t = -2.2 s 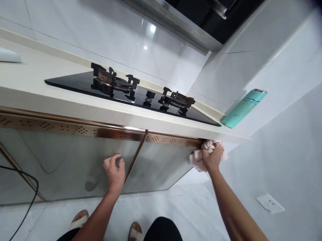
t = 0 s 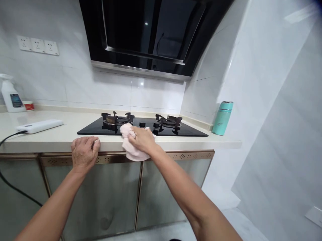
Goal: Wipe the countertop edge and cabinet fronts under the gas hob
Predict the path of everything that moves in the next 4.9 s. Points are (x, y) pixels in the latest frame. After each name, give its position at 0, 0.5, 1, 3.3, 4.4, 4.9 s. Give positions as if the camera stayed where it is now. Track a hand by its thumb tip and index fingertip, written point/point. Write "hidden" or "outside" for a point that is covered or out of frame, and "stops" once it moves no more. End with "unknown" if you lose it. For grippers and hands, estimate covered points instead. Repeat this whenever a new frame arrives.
pale pink cleaning cloth: (135, 143) (183, 141) (219, 140) hidden (122, 142) (137, 144)
left hand: (99, 141)/(100, 140) (99, 141)/(99, 140) (102, 140)/(102, 141) (100, 141)/(100, 140) (125, 149)/(125, 136) (147, 147)/(146, 135)

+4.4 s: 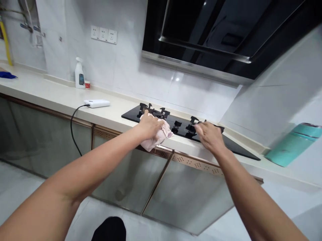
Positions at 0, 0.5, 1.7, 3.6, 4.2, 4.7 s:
pale pink cleaning cloth: (156, 133) (170, 139) (117, 122) (129, 130) (193, 149) (191, 148)
left hand: (158, 140)/(160, 128) (180, 145)/(181, 134) (121, 118)/(118, 116) (131, 134)/(130, 127) (200, 152)/(201, 147) (189, 150)/(198, 148)
right hand: (195, 126)/(192, 130) (198, 139)/(198, 138) (196, 139)/(195, 137) unknown

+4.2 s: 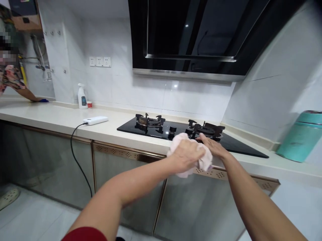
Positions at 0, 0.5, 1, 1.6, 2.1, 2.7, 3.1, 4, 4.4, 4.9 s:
pale pink cleaning cloth: (191, 154) (189, 153) (119, 140) (97, 136) (133, 142) (183, 153) (182, 195) (165, 137) (162, 134) (225, 144)
left hand: (198, 156)/(198, 151) (186, 156)/(195, 152) (115, 141)/(117, 136) (100, 137)/(100, 132) (137, 143)/(137, 138) (188, 156)/(190, 151) (177, 183)/(188, 172) (152, 119)/(150, 119) (146, 126)/(144, 127) (150, 131)/(144, 128)

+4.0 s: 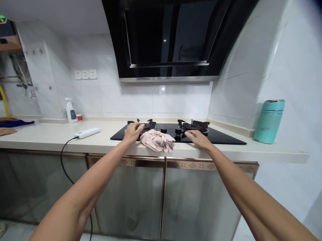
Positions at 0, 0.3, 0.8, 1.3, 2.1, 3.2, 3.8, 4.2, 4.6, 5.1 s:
pale pink cleaning cloth: (157, 141) (155, 138) (212, 139) (216, 150) (222, 169) (185, 169) (286, 154) (215, 148) (197, 148) (157, 149)
left hand: (143, 126)/(142, 125) (139, 133)/(137, 134) (143, 137)/(138, 135) (144, 137)/(138, 134) (144, 137)/(140, 135) (143, 137)/(140, 136) (143, 137)/(139, 136) (143, 137)/(139, 135) (143, 137)/(139, 136) (141, 136)/(139, 136)
right hand: (186, 131)/(185, 133) (138, 146)/(140, 138) (211, 140)/(211, 138) unknown

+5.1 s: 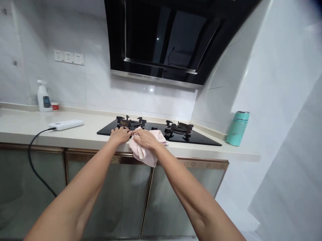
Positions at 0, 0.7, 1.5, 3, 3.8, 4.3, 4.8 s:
pale pink cleaning cloth: (147, 147) (146, 145) (146, 144) (85, 137) (167, 152) (143, 148) (83, 140)
left hand: (132, 132)/(129, 132) (134, 130)/(129, 132) (134, 129)/(130, 129) (92, 130)/(87, 130) (180, 152)/(176, 144) (148, 150)/(145, 140) (85, 134)/(81, 131)
right hand: (135, 137)/(132, 134) (135, 134)/(133, 136) (172, 136)/(173, 137) (171, 138)/(171, 139) unknown

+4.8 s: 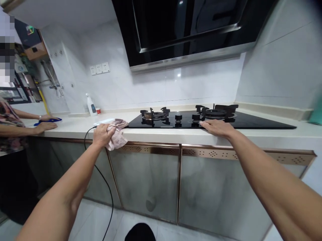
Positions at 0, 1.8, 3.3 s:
pale pink cleaning cloth: (115, 133) (119, 136) (189, 139)
left hand: (114, 128)/(112, 126) (115, 142)/(116, 130) (184, 138)/(183, 121)

